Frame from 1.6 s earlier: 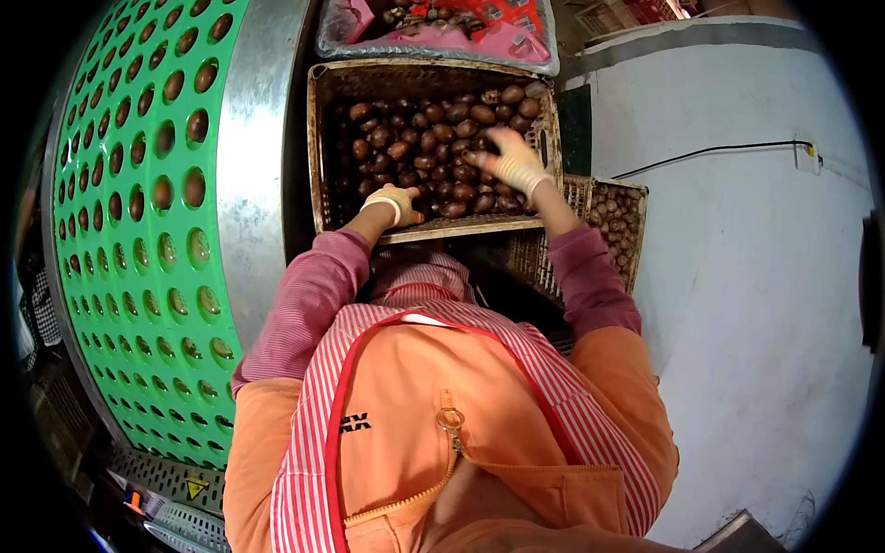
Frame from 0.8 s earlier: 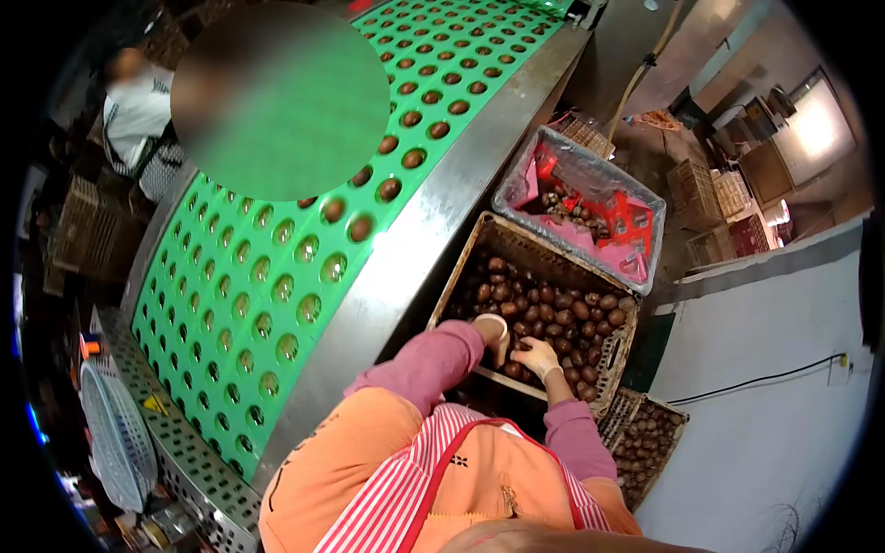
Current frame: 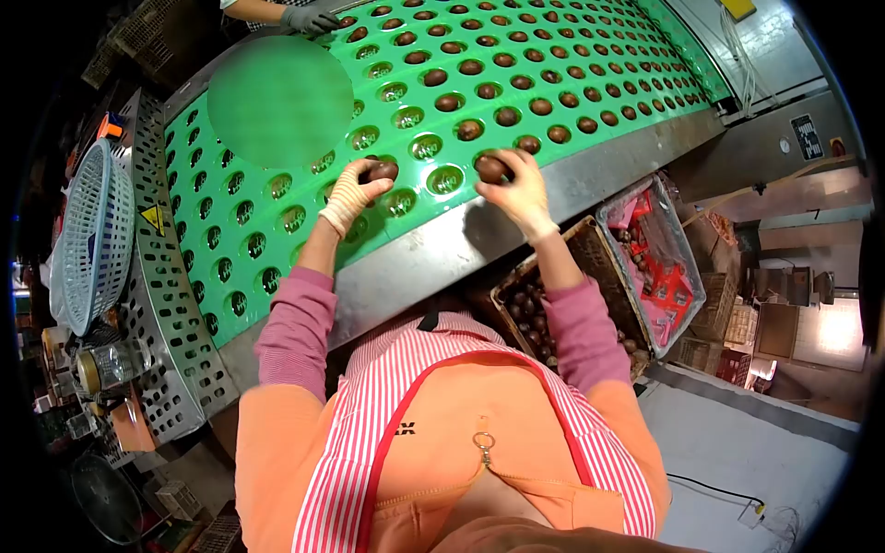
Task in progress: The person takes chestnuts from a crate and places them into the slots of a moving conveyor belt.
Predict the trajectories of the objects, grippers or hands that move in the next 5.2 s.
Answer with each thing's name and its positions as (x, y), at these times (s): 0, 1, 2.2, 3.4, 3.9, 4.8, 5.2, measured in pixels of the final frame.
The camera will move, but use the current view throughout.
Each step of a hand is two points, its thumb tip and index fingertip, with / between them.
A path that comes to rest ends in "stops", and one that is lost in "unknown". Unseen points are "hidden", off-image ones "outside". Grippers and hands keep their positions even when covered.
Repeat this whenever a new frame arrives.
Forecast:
handful of brown chestnuts: (380, 171) (352, 107) hidden hidden hidden hidden hidden
handful of brown chestnuts: (492, 169) (386, 88) hidden hidden hidden hidden hidden
handful of brown chestnuts: hidden hidden hidden hidden (464, 277) (277, 206) (269, 186)
handful of brown chestnuts: hidden hidden hidden (600, 341) (600, 335) (319, 174) (312, 156)
left hand: (390, 184)/(381, 166) (354, 117)/(360, 102) (563, 307)/(583, 287) (522, 321)/(536, 302) (473, 269)/(481, 260) (292, 207)/(287, 197) (280, 188)/(266, 176)
right hand: (481, 186)/(491, 155) (391, 94)/(386, 85) (604, 342)/(626, 338) (591, 336)/(604, 332) (613, 327)/(606, 322) (310, 197)/(311, 174) (325, 181)/(312, 165)

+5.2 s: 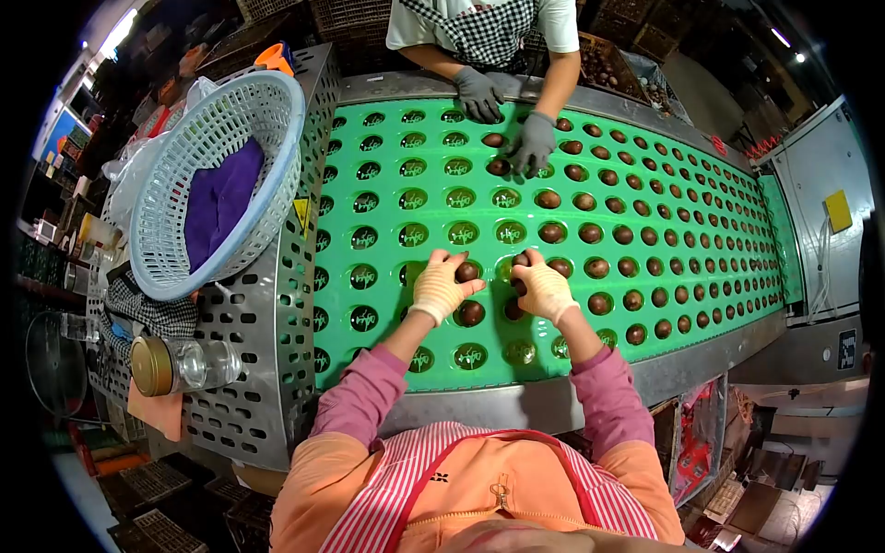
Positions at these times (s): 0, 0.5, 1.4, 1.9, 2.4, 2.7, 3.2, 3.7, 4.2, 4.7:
handful of brown chestnuts: (466, 272) (468, 233) (518, 307) hidden hidden hidden hidden hidden hidden hidden
handful of brown chestnuts: (521, 270) (507, 231) hidden hidden hidden hidden hidden hidden hidden hidden
handful of brown chestnuts: hidden hidden hidden hidden hidden hidden hidden (641, 442) (472, 359) (427, 362)
handful of brown chestnuts: hidden hidden hidden hidden hidden hidden (609, 484) (650, 471) (531, 357) (605, 341)
left hand: (482, 285)/(464, 257) (465, 243)/(472, 230) (519, 314)/(520, 297) (619, 461)/(631, 448) (595, 446)/(597, 444) (591, 448)/(597, 441) (579, 449)/(591, 435) (641, 462)/(649, 441) (486, 374)/(479, 350) (430, 379)/(433, 341)
right hand: (525, 301)/(517, 278) (507, 246)/(501, 231) (600, 430)/(601, 421) (625, 476)/(634, 470) (617, 492)/(620, 472) (608, 484)/(617, 472) (593, 499)/(602, 484) (655, 470)/(650, 459) (517, 367)/(520, 356) (591, 341)/(605, 317)

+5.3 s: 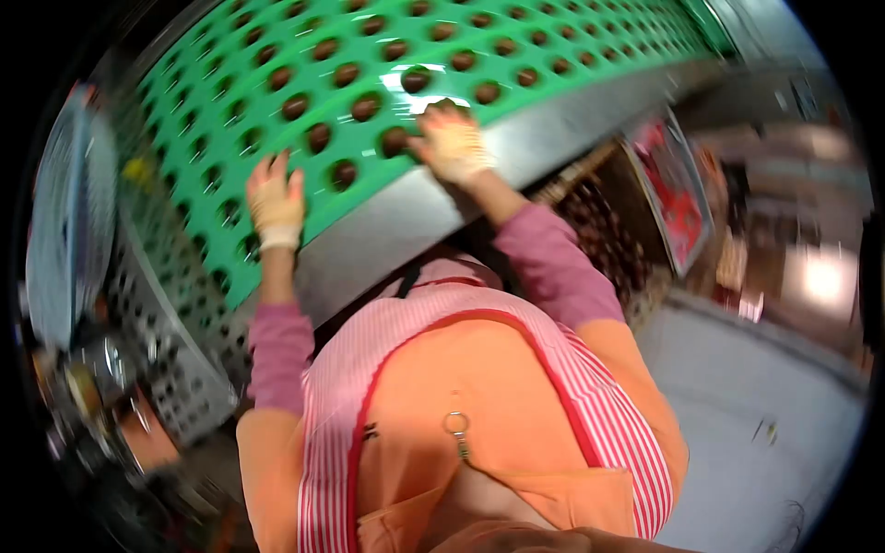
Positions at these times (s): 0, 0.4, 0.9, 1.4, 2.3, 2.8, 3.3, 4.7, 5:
double handful of brown chestnuts: hidden hidden (602, 232) (586, 241) (606, 223) (590, 156) (217, 199) (190, 222) (196, 217)
left hand: (296, 172)/(285, 150) (342, 176)/(342, 158) (604, 217)/(591, 206) (576, 263)/(573, 226) (611, 241)/(596, 211) (586, 191)/(567, 122) (243, 195)/(219, 168) (209, 215)/(187, 219) (198, 211)/(187, 201)
right hand: (412, 141)/(425, 127) (541, 194)/(550, 174) (600, 236)/(590, 242) (581, 228)/(574, 228) (614, 212)/(589, 210) (605, 125)/(564, 123) (220, 161)/(223, 181) (217, 106)/(201, 104) (211, 138)/(190, 140)

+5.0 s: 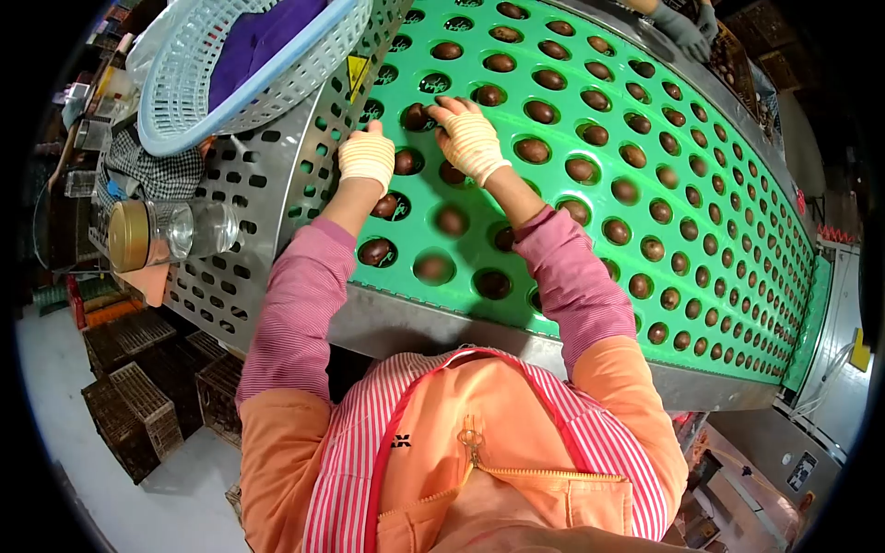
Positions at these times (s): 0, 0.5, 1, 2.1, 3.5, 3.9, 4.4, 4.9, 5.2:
left hand: (369, 166)/(368, 144) (357, 159)/(381, 161) (392, 209)/(394, 196) (394, 274)/(388, 243) (536, 390)/(537, 374) (478, 369)/(476, 346) (437, 340)/(427, 314) (431, 333)/(420, 309) (423, 330)/(411, 308)
right hand: (442, 132)/(426, 110) (411, 152)/(412, 132) (433, 103)/(432, 79) (516, 351)/(527, 335) (605, 427)/(613, 416) (568, 415)/(578, 400) (556, 407)/(568, 392) stops

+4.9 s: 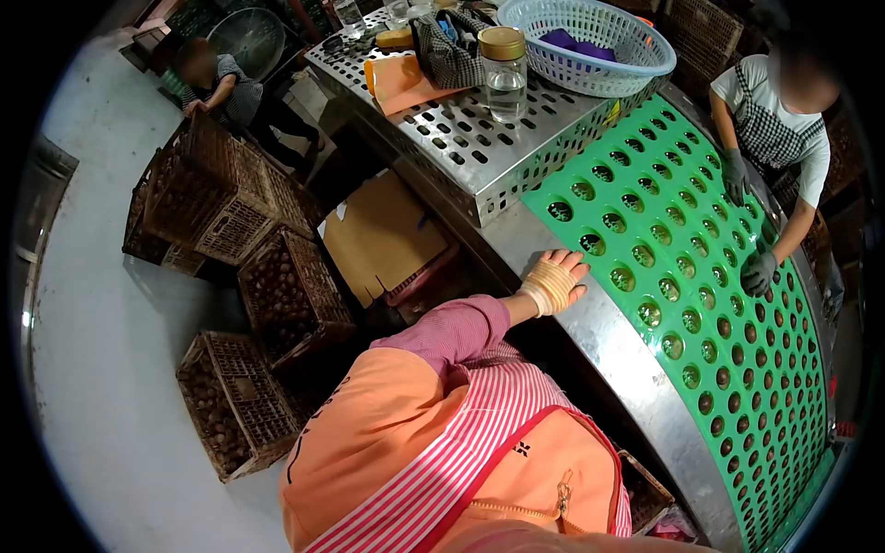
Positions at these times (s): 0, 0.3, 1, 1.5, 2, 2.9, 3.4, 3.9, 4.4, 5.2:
handful of brown chestnuts: hidden hidden (573, 486) (572, 508) (559, 541) (738, 383) (758, 324) hidden hidden hidden
left hand: (581, 290)/(584, 268) (577, 285)/(577, 264) (672, 421)/(681, 415) (594, 477)/(591, 493) (583, 490)/(592, 484) (715, 342)/(709, 334) (725, 294)/(732, 291) (689, 303)/(700, 270) (640, 268)/(613, 198) (319, 133)/(273, 118)
right hand: (591, 450)/(603, 447) (585, 456)/(598, 452) (578, 484)/(581, 482) (580, 512)/(582, 506) (570, 552)/(564, 544) (719, 389)/(728, 372) (753, 321)/(767, 317) (713, 320)/(736, 313) (667, 396)/(690, 388) (652, 398)/(659, 397)

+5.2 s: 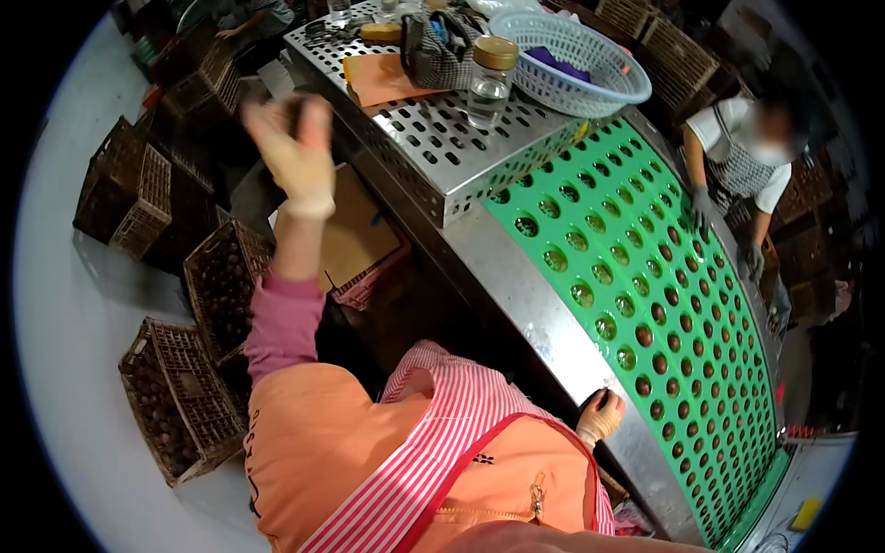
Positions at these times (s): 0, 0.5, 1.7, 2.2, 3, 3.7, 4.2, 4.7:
left hand: (322, 103)/(278, 81) (298, 136)/(280, 128) (237, 97)/(233, 108) (559, 332)/(574, 330) (577, 496)/(598, 494) (553, 496)/(581, 489) (549, 518)/(563, 506) (569, 520)/(593, 513)
right hand: (603, 392)/(609, 391) (604, 383)/(619, 379) (606, 385)/(622, 381) (604, 385)/(621, 377) (555, 537)/(549, 538) (570, 518)/(554, 508) (572, 510)/(570, 498) (585, 512)/(585, 503)

